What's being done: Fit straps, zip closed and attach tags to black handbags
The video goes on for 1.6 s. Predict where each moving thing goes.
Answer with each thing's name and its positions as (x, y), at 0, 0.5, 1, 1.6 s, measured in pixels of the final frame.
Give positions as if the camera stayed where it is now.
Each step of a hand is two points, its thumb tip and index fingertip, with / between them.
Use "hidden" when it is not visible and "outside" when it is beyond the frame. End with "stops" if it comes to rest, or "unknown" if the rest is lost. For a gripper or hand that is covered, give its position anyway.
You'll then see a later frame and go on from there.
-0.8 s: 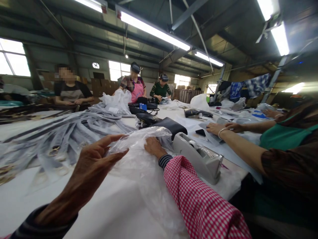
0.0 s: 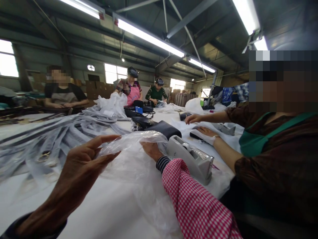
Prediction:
left hand: (125, 152)/(118, 136) (127, 153)/(121, 140) (126, 152)/(123, 142) (119, 148)/(119, 136)
right hand: (140, 143)/(139, 144) (131, 153)/(138, 145) (136, 148)/(139, 144) (146, 148)/(141, 146)

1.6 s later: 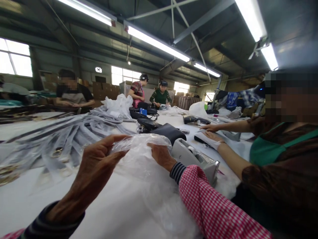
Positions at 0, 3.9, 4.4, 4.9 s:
clear plastic bag: (149, 174) (148, 170) (148, 162) (149, 171)
left hand: (133, 147)/(131, 137) (152, 165)/(148, 164) (142, 204)/(143, 180) outside
right hand: (151, 150)/(147, 147) (144, 168)/(145, 170) unknown

